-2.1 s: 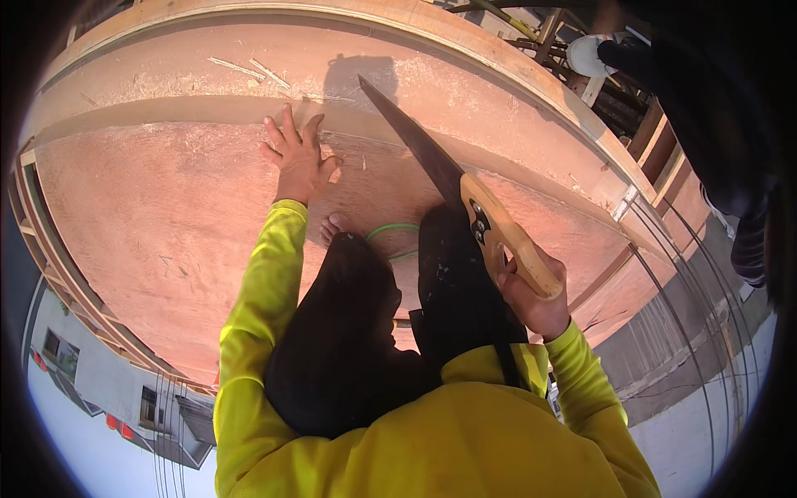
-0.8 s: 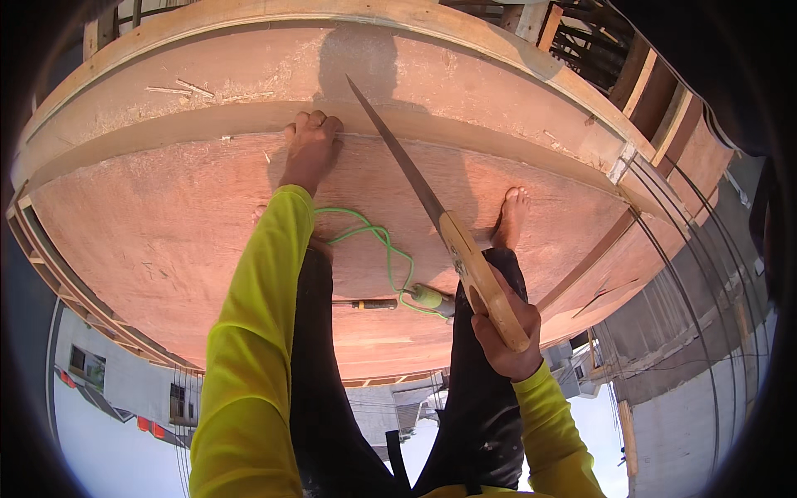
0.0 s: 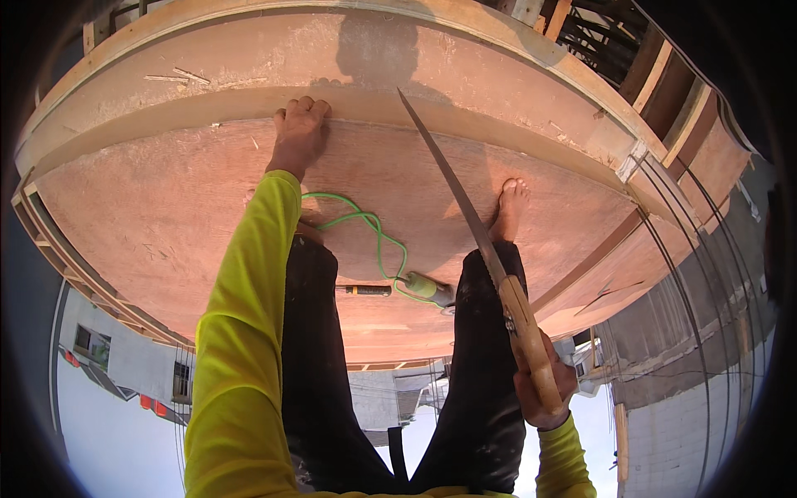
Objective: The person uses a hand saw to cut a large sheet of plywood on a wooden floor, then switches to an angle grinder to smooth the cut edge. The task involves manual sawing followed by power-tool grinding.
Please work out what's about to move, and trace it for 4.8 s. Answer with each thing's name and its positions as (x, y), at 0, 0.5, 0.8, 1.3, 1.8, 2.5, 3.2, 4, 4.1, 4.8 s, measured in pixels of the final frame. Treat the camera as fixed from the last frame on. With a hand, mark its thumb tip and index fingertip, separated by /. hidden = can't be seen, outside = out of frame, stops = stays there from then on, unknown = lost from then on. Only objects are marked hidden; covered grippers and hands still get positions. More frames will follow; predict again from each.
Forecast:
hand saw with wooden handle: (491, 259) (514, 278) (532, 266) (562, 275) (562, 268) (594, 267) (601, 234) (618, 230) (619, 233) (647, 274)
left hand: (321, 125)/(326, 114) (325, 133)/(324, 116) (390, 140)/(389, 113) (407, 140)/(410, 120) (398, 135)/(399, 125) (372, 159)/(374, 121) (282, 297)/(261, 268) (354, 368)/(341, 348) (350, 373)/(336, 354) (425, 411)/(413, 403)
right hand: (520, 371)/(537, 326) (533, 379)/(550, 337) (554, 353)/(566, 312) (573, 364)/(589, 327) (571, 343)/(584, 306) (597, 336)/(610, 301) (595, 299)/(609, 263) (618, 286)/(622, 256) (618, 285)/(623, 255) (645, 325)/(654, 297)

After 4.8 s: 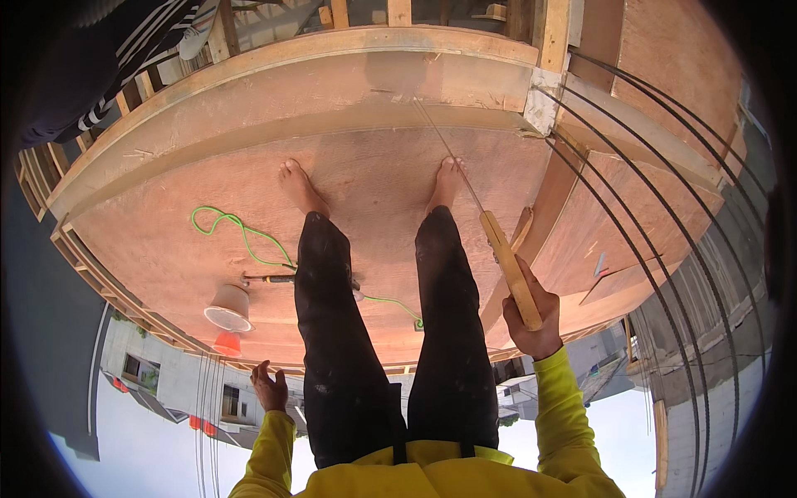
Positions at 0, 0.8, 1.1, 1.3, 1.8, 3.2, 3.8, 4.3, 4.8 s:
hand saw with wooden handle: (486, 215) (474, 168) (530, 202) (511, 158) (522, 183) (163, 193) (149, 189) stops
left hand: (278, 369)/(266, 358) (277, 357)/(265, 343) (282, 371)/(271, 358) (288, 355)/(276, 339) (303, 349)/(292, 335) (179, 169)/(171, 188) (182, 164)/(171, 187) (200, 163)/(185, 189) (194, 166)/(180, 190)
right hand: (511, 299)/(517, 250) (496, 232)/(501, 190) (548, 278)/(553, 237) (533, 228)/(535, 192) (544, 240)/(550, 201) (186, 204)/(165, 193) (181, 199)/(163, 187) (184, 205)/(160, 193) (185, 205)/(164, 190)

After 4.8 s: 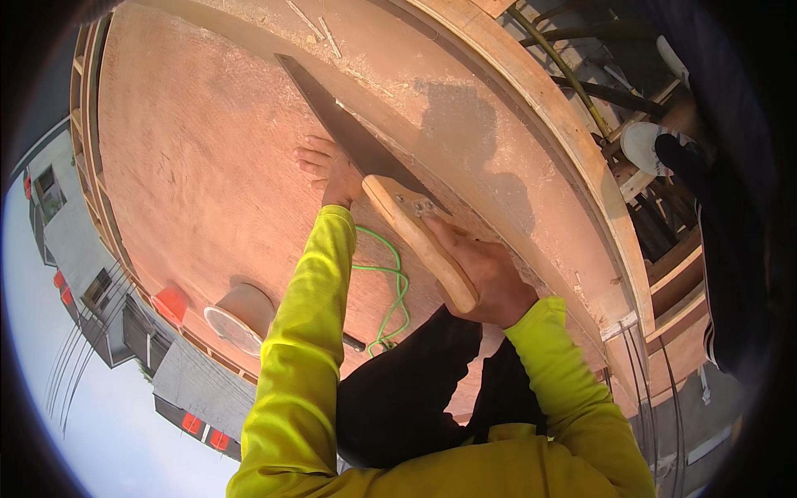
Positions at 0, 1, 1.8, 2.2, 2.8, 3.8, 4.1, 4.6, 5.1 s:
hand saw with wooden handle: (379, 168) (407, 219) (398, 181) (409, 183) (438, 222) (451, 236) (481, 272) (446, 214) (467, 262)
left hand: (371, 150)/(307, 145) (352, 154)/(288, 154) (358, 155)/(304, 145) (356, 138)/(301, 131) (354, 148)/(298, 141) (353, 140)/(296, 133) (350, 150)/(294, 142) (354, 139)/(295, 130) (400, 208)/(342, 165)
right hand: (444, 282)/(428, 219) (467, 326)/(452, 276) (456, 287)/(443, 231) (462, 296)/(455, 238) (485, 334)/(486, 273) (490, 333)/(492, 281) (516, 377)/(526, 335) (485, 307)/(483, 257) (507, 351)/(511, 312)

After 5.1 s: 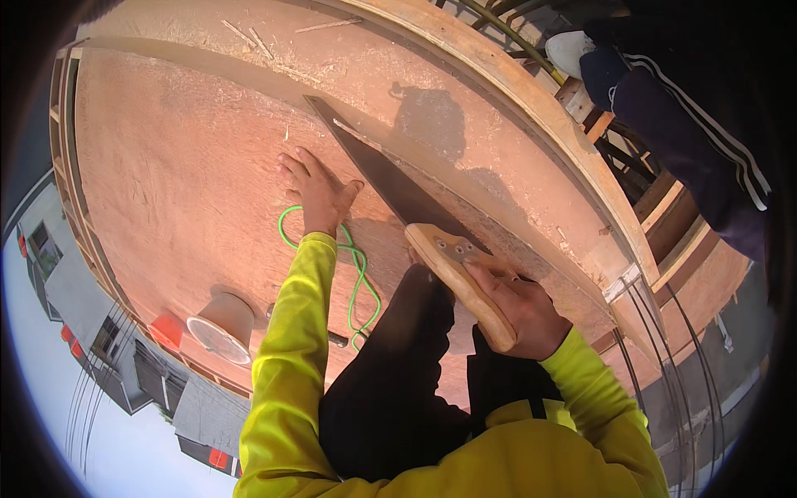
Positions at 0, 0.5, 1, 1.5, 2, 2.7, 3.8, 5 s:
hand saw with wooden handle: (408, 205) (412, 188) (427, 200) (473, 247) (436, 192) (457, 217) (487, 237) (514, 254)
left hand: (359, 182)/(297, 148) (373, 180)/(309, 144) (368, 178)/(309, 148) (391, 198)/(335, 158) (391, 186)/(341, 149) (404, 190)/(347, 154) (422, 243)/(388, 201) (428, 230)/(391, 187)
right hand: (478, 306)/(466, 253) (473, 280)/(463, 226) (488, 288)/(480, 244) (528, 338)/(529, 293) (486, 288)/(475, 236) (513, 312)/(506, 258) (525, 312)/(523, 268) (545, 328)/(546, 289)

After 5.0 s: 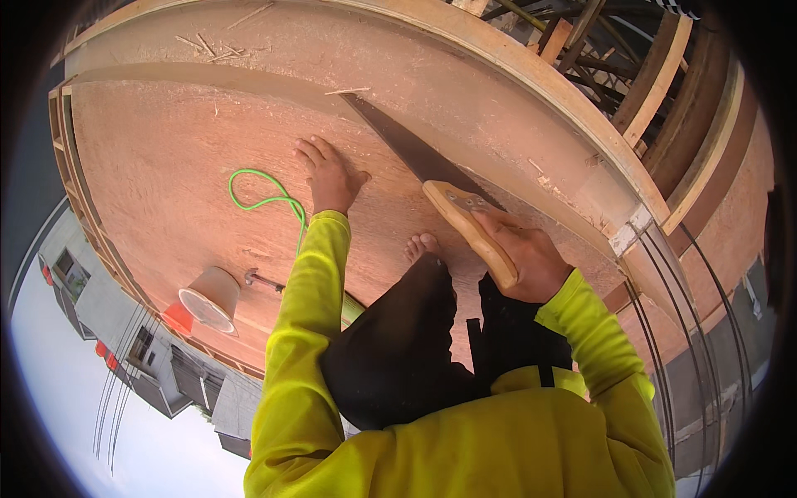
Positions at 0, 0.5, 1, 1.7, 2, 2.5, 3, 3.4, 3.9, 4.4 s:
hand saw with wooden handle: (428, 174) (475, 227) (442, 191) (451, 198) (469, 218) (420, 165) (460, 209) (490, 228) (460, 181) (490, 223)
left hand: (366, 176)/(314, 138) (364, 175)/(310, 138) (367, 174)/(310, 137) (366, 170)/(309, 134) (362, 172)/(305, 137) (366, 170)/(311, 133) (354, 160)/(303, 120) (355, 173)/(301, 136) (365, 170)/(312, 133) (355, 182)/(304, 145)
right hand: (492, 264)/(478, 212) (546, 335)/(542, 282) (508, 285)/(496, 230) (503, 291)/(499, 242) (520, 315)/(521, 266) (487, 254)/(475, 200) (516, 297)/(511, 252) (530, 317)/(531, 271) (516, 272)/(508, 220) (531, 323)/(531, 274)

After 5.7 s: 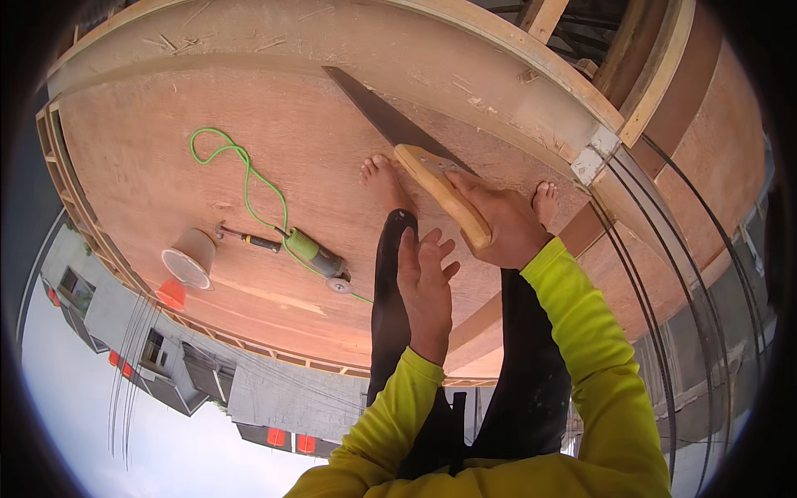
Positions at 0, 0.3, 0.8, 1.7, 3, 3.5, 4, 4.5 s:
hand saw with wooden handle: (403, 142) (404, 130) (416, 135) (419, 122) (446, 127) (452, 144) (482, 169) (461, 130)
left hand: (422, 230)/(407, 220) (413, 232)/(395, 230) (393, 220)/(380, 215) (403, 220)/(381, 219) (411, 223)/(385, 219) (407, 218)/(381, 215) (412, 230)/(384, 225) (422, 230)/(394, 223)
right hand: (464, 218)/(447, 163) (469, 212)/(453, 160) (475, 200)/(458, 147) (482, 204)/(466, 153) (507, 209)/(488, 163) (514, 213)/(498, 166) (532, 235)/(523, 187) (510, 219)/(500, 168)

